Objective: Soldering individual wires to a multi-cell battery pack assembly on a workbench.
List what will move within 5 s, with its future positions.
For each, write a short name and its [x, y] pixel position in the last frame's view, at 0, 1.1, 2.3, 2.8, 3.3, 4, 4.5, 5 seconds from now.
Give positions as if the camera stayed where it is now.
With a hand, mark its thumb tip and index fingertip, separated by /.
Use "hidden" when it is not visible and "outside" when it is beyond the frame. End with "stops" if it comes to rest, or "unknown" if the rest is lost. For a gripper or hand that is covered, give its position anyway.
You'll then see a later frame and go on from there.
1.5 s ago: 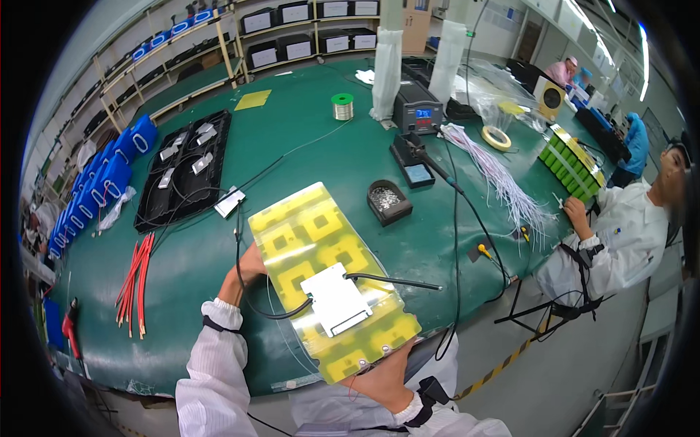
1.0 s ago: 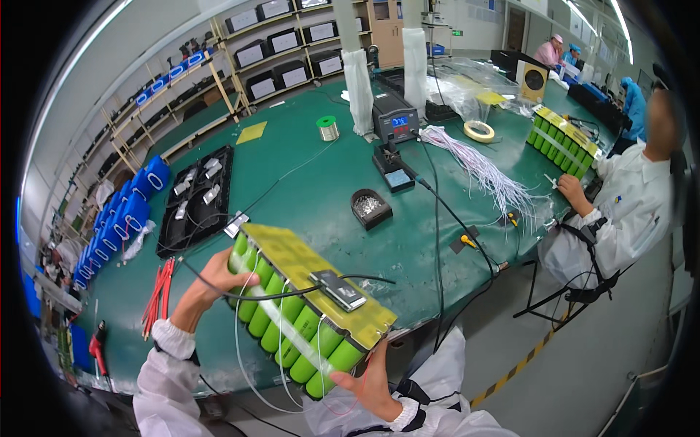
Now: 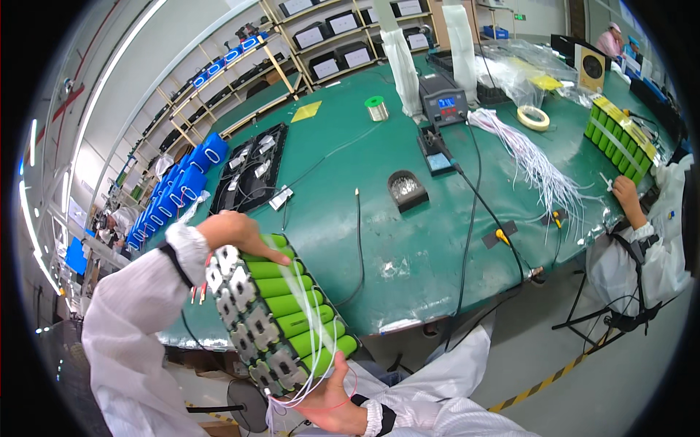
green multi-cell battery pack: [279, 317] [312, 266] stops
black soldering iron: [446, 153] [446, 153] [446, 153] [446, 153] [446, 153] [446, 153] [446, 153] [387, 157]
white wire harness with connector: [279, 406] [331, 365] [370, 388] [347, 383] [337, 366] [312, 374] [301, 375] [301, 367]
left hand: [288, 267]/[242, 243] [282, 328]/[285, 306] [333, 393]/[337, 388] [339, 402]/[339, 399] [259, 383]/[275, 373] [272, 354]/[287, 344] [266, 345]/[272, 342] [276, 332]/[277, 330]
right hand: [344, 349]/[285, 347] [347, 372]/[334, 359] [369, 406]/[372, 396] [359, 406]/[352, 405] [367, 380]/[368, 372] [436, 252]/[440, 235] [456, 138]/[461, 139] [445, 145]/[442, 128]

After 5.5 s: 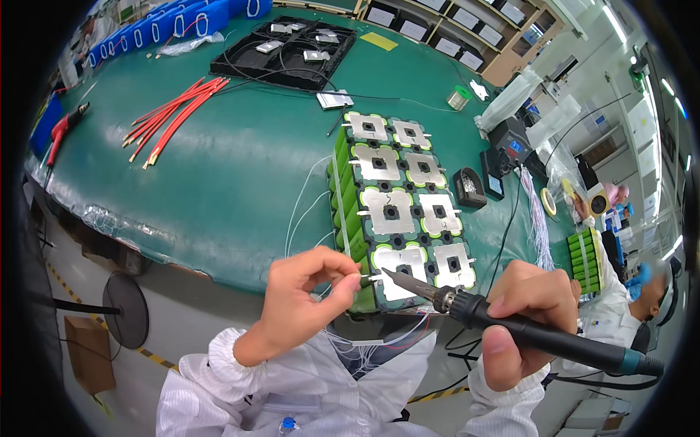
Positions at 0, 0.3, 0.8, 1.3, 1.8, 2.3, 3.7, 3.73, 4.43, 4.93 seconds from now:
black soldering iron: [514, 326] [495, 329] [481, 329] [480, 325] [496, 312] [542, 249] [527, 314] [527, 314] [533, 310] [553, 262]
white wire harness with connector: [366, 344] [362, 342] [363, 341] [362, 341] [362, 341] [364, 341] [353, 336] [352, 337] [378, 351] [376, 348]
left hand: [352, 280]/[353, 272] [355, 285]/[357, 277] [358, 284]/[359, 277] [357, 285]/[357, 278] [356, 286]/[356, 278] [355, 285]/[355, 280] [345, 353]/[358, 353] [345, 354]/[358, 355] outside/[281, 420] [311, 262]/[324, 243]
right hand: [480, 330]/[498, 301] [451, 329]/[466, 304] [420, 350]/[462, 304] [425, 341]/[465, 298] [470, 321]/[490, 287] [568, 267]/[568, 240] [525, 336]/[523, 324] [524, 339]/[523, 326] [519, 332]/[524, 324] [554, 291]/[552, 269]

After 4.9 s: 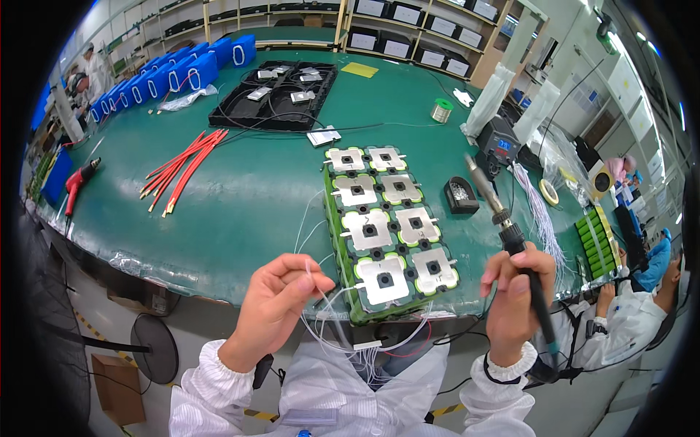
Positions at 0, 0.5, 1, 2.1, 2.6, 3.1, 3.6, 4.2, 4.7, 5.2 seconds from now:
black soldering iron: [516, 249] [476, 228] [428, 233] [425, 234] [471, 206] [506, 232] [523, 263] [523, 302] [460, 367] [422, 369]
white wire harness with connector: [366, 346] [357, 329] [351, 323] [352, 322] [353, 322] [356, 322] [365, 324] [359, 333] [374, 347] [372, 346]
left hand: [304, 278]/[314, 262] [327, 245]/[332, 252] [338, 238]/[335, 250] [340, 239]/[334, 251] [339, 240]/[333, 252] [338, 238]/[335, 249] [312, 253]/[315, 232] [348, 354]/[350, 349] [365, 362]/[367, 361] [345, 381]/[346, 383]
right hand: [520, 276]/[519, 255] [466, 229]/[462, 217] [401, 245]/[397, 229] [398, 238]/[399, 230] [486, 206]/[486, 195] [524, 243]/[520, 228] [540, 274]/[535, 257] [533, 322]/[529, 302] [403, 375]/[454, 370] [377, 367]/[411, 369]

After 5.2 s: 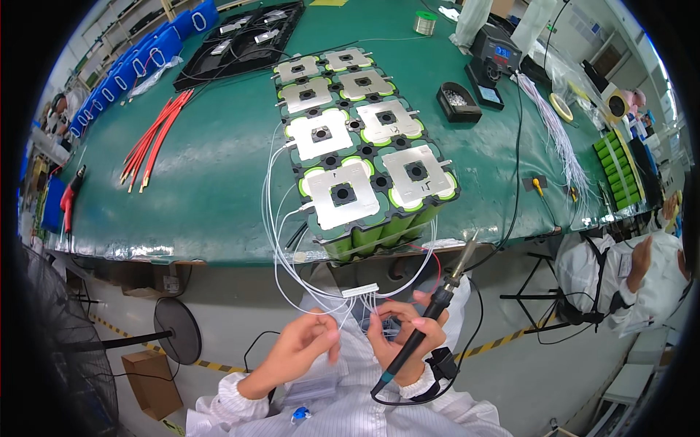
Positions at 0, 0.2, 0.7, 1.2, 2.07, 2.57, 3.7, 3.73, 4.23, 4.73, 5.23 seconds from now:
black soldering iron: [429, 317] [435, 314] [429, 306] [487, 310] [341, 29] [331, 58] [328, 44] [331, 37] [413, 34] [514, 86] [548, 175]
white wire harness with connector: [360, 292] [371, 283] [354, 299] [311, 267] [277, 240] [272, 234] [274, 237] [274, 237] [276, 237] [279, 242] [311, 247]
left hand: [335, 338]/[338, 339] [282, 375]/[289, 379] [151, 360]/[185, 352] [231, 118]/[247, 122] [272, 117]/[268, 129] [274, 126]/[275, 137] [275, 125]/[273, 138] [276, 125]/[274, 137] [274, 124]/[272, 135] [273, 125]/[269, 138] [213, 194]/[208, 182]
right hand: [375, 316]/[412, 318] [384, 309]/[423, 310] [375, 312]/[411, 311] [432, 300]/[484, 306] [320, 38]/[334, 31] [307, 75]/[311, 65] [309, 50]/[331, 47] [313, 35]/[341, 38] outside/[447, 30] [530, 74]/[527, 82] [552, 194]/[550, 172]

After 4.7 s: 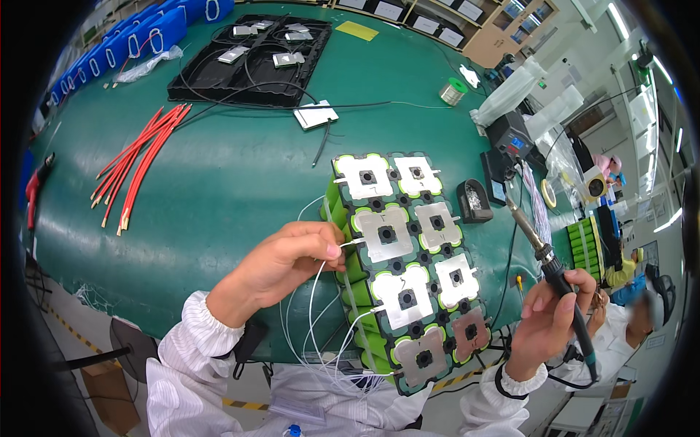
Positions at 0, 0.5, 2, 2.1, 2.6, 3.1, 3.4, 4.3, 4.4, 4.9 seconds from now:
black soldering iron: [560, 286] [548, 326] [427, 391] [430, 389] [425, 383] [580, 327] [607, 248] [463, 189] [461, 192] [449, 194]
white wire harness with connector: [337, 366] [375, 377] [378, 374] [391, 379] [397, 384] [380, 378] [370, 377] [325, 350] stops
left hand: [334, 246]/[328, 260] [272, 331]/[264, 317] outside/[326, 435] outside [275, 424]/[303, 402] [288, 161]/[311, 164] [304, 144]/[325, 158] [328, 196]/[322, 198] stops
right hand: [577, 298]/[567, 275] [547, 342]/[548, 321] [382, 392]/[423, 393] [384, 390]/[425, 392] [382, 387]/[422, 382] [580, 337]/[575, 330] [627, 256]/[612, 238] [428, 185]/[434, 171] [423, 188]/[428, 175] [411, 195]/[422, 176]

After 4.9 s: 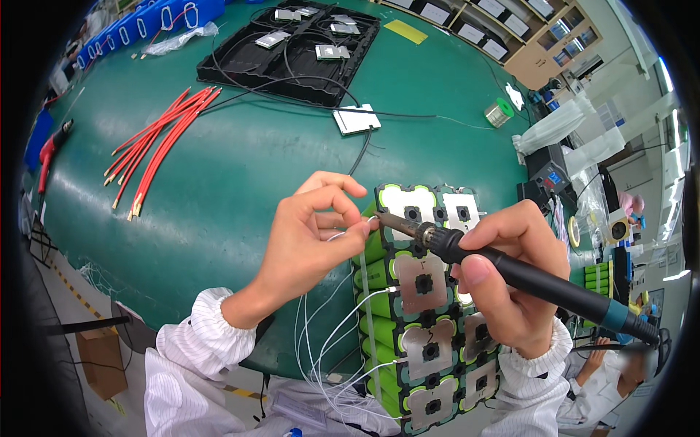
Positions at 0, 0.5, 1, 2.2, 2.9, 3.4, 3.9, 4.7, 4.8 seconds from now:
black soldering iron: [505, 270] [508, 270] [508, 269] [581, 234] [588, 246] [595, 248] [566, 230] [569, 241] [569, 241]
white wire harness with connector: [335, 382] [337, 384] [337, 385] [338, 386] [338, 384] [352, 398] [352, 404] [412, 412] [411, 417]
left hand: [364, 231]/[356, 231] [364, 228]/[354, 232] [363, 229]/[352, 231] [362, 230]/[353, 233] [360, 231]/[352, 233] [354, 227]/[348, 230] [355, 219]/[348, 224] [393, 397]/[383, 365] [395, 395]/[382, 361]
right hand: [465, 265]/[479, 239] [464, 256]/[473, 238] [466, 257]/[476, 237] [611, 242]/[593, 215] [606, 249]/[596, 234] [592, 231]/[587, 229] [560, 218]/[557, 219] [518, 228]/[510, 205] [514, 225]/[497, 202]

